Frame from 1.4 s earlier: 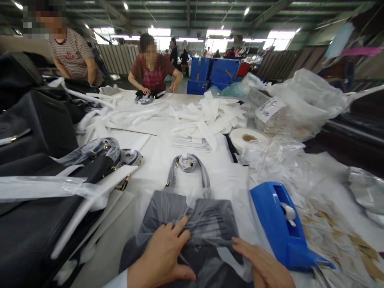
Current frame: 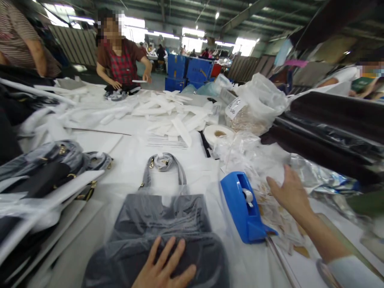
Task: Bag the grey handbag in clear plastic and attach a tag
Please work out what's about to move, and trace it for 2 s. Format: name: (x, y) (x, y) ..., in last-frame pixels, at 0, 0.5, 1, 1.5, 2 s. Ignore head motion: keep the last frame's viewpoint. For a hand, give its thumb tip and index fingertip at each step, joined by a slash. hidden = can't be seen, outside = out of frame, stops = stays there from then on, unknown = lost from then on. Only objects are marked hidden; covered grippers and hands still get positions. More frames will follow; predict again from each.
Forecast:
clear plastic bag over grey handbag: (163, 244) (161, 261) outside outside outside
left hand: (182, 283)/(195, 267) outside outside outside outside
right hand: (266, 175)/(280, 165) outside outside outside outside

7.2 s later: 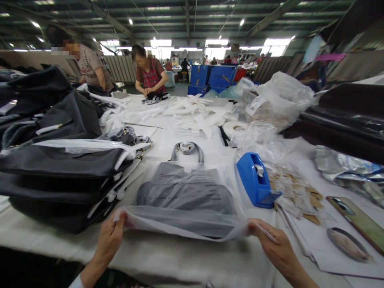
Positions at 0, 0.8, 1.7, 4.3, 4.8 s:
left hand: (126, 214)/(129, 217) (124, 221)/(128, 219) (126, 213)/(134, 210) (179, 203)/(183, 193) (182, 217)/(192, 210)
right hand: (248, 225)/(245, 229) (241, 225)/(233, 219) unknown

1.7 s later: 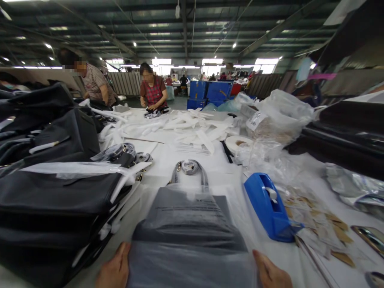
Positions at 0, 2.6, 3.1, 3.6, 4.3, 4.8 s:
left hand: (119, 250)/(129, 243) (182, 239)/(187, 226) (187, 260)/(199, 250) (189, 279)/(197, 257) (190, 283)/(198, 258) (188, 278)/(198, 258)

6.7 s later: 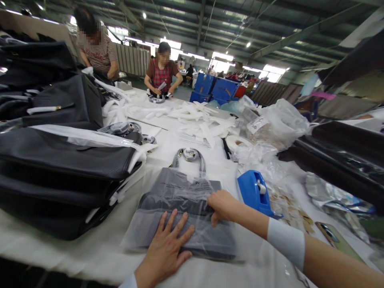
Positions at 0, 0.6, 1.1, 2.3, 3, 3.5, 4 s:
left hand: (189, 252)/(195, 227) (147, 223)/(126, 207) (132, 217)/(133, 226) unknown
right hand: (214, 222)/(213, 209) (194, 228)/(193, 207) (193, 226)/(184, 212) (290, 211)/(279, 215) (289, 234)/(280, 237) (256, 244)/(253, 245) (161, 223)/(160, 227)

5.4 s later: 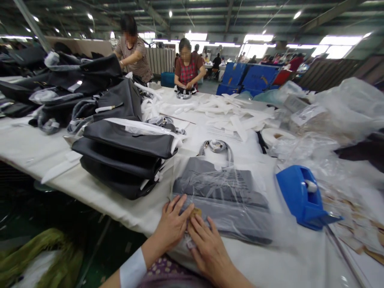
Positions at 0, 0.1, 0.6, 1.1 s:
right hand: (196, 244)/(185, 224) (197, 236)/(188, 219) (209, 219)/(202, 220) (203, 231)/(193, 224)

